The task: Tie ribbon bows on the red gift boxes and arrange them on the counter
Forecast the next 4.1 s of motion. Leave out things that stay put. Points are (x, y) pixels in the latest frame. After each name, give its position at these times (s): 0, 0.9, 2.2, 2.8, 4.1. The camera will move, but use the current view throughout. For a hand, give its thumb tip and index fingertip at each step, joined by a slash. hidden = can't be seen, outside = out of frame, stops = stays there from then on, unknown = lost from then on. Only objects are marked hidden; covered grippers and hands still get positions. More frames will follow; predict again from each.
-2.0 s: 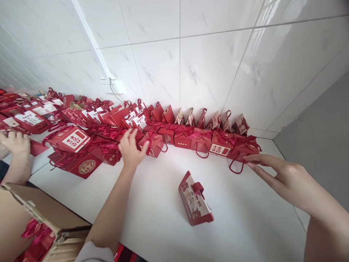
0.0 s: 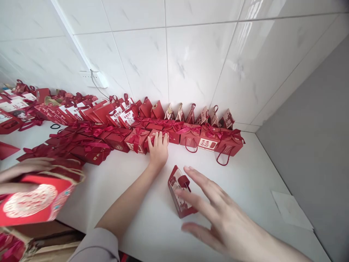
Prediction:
red ribbon box with double-happiness label: (157, 139) (157, 147) stops
red windowed gift box with white flap: (182, 192) (182, 159) (188, 157) (159, 148) (178, 150)
left hand: (166, 145)/(167, 134) (172, 160)/(171, 150) (181, 172)/(180, 165) (169, 164)/(171, 156) (170, 164)/(171, 158)
right hand: (190, 227)/(180, 188) (196, 166)/(193, 160) (208, 163)/(202, 158) (202, 160)/(199, 158) (199, 160)/(197, 157)

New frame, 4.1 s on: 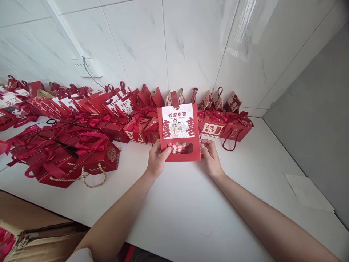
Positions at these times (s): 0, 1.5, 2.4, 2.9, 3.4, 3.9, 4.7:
red windowed gift box with white flap: (179, 132) (161, 134) (193, 145) (182, 152) (179, 162) (175, 164) (151, 217)
red hexagonal box with gold rope handle: (100, 156) (100, 156) (100, 156) (100, 156) (100, 156) (96, 156) (185, 138)
left hand: (172, 147)/(172, 142) (170, 150)/(172, 151) (169, 144)/(173, 136) (170, 144)/(174, 142) (160, 148)/(172, 146) (113, 146)/(91, 145) (201, 164)/(198, 132)
right hand: (202, 144)/(201, 142) (199, 146)/(201, 143) (209, 144)/(201, 139) (196, 153)/(193, 148) (193, 160)/(188, 158) (179, 180)/(187, 148) (172, 240)/(160, 193)

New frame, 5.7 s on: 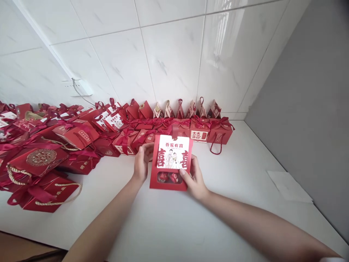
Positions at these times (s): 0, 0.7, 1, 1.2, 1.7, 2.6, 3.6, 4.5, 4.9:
red windowed gift box with white flap: (172, 162) (166, 171) (165, 178) (165, 178) (164, 180) (166, 180) (166, 185) stops
right hand: (182, 170)/(184, 157) (176, 178)/(180, 155) (175, 166)/(174, 154) (166, 164)/(167, 160) (168, 166)/(165, 165) (173, 167)/(168, 166) (167, 178)/(164, 158) (161, 166)/(165, 164) (169, 169)/(169, 160)

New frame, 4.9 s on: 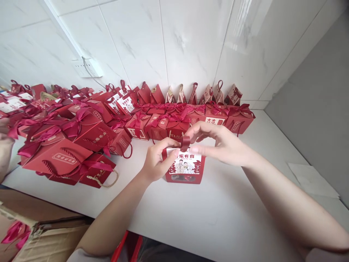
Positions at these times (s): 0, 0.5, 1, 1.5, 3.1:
red windowed gift box with white flap: (184, 164) (185, 165) (178, 156) (177, 162) (146, 141)
left hand: (179, 151)/(180, 149) (180, 153)/(179, 155) (169, 161)/(171, 143) (165, 176)/(170, 165) (129, 157)/(144, 152)
right hand: (189, 147)/(187, 139) (186, 153)/(188, 154) (194, 163)/(192, 157) (188, 168)/(196, 172) outside

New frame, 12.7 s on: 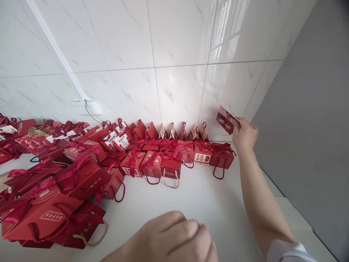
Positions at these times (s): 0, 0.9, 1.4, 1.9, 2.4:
red gift box with cartoon bride and groom: (227, 120) (176, 198) (181, 205) (178, 200) (176, 200)
left hand: (201, 244)/(207, 244) (175, 200)/(174, 187) (179, 209)/(179, 191) (168, 185)/(169, 182) (161, 182)/(165, 185)
right hand: (236, 123)/(234, 120) (186, 187)/(181, 186) (188, 185)/(183, 184) (189, 188)/(188, 189) (186, 185)/(187, 187)

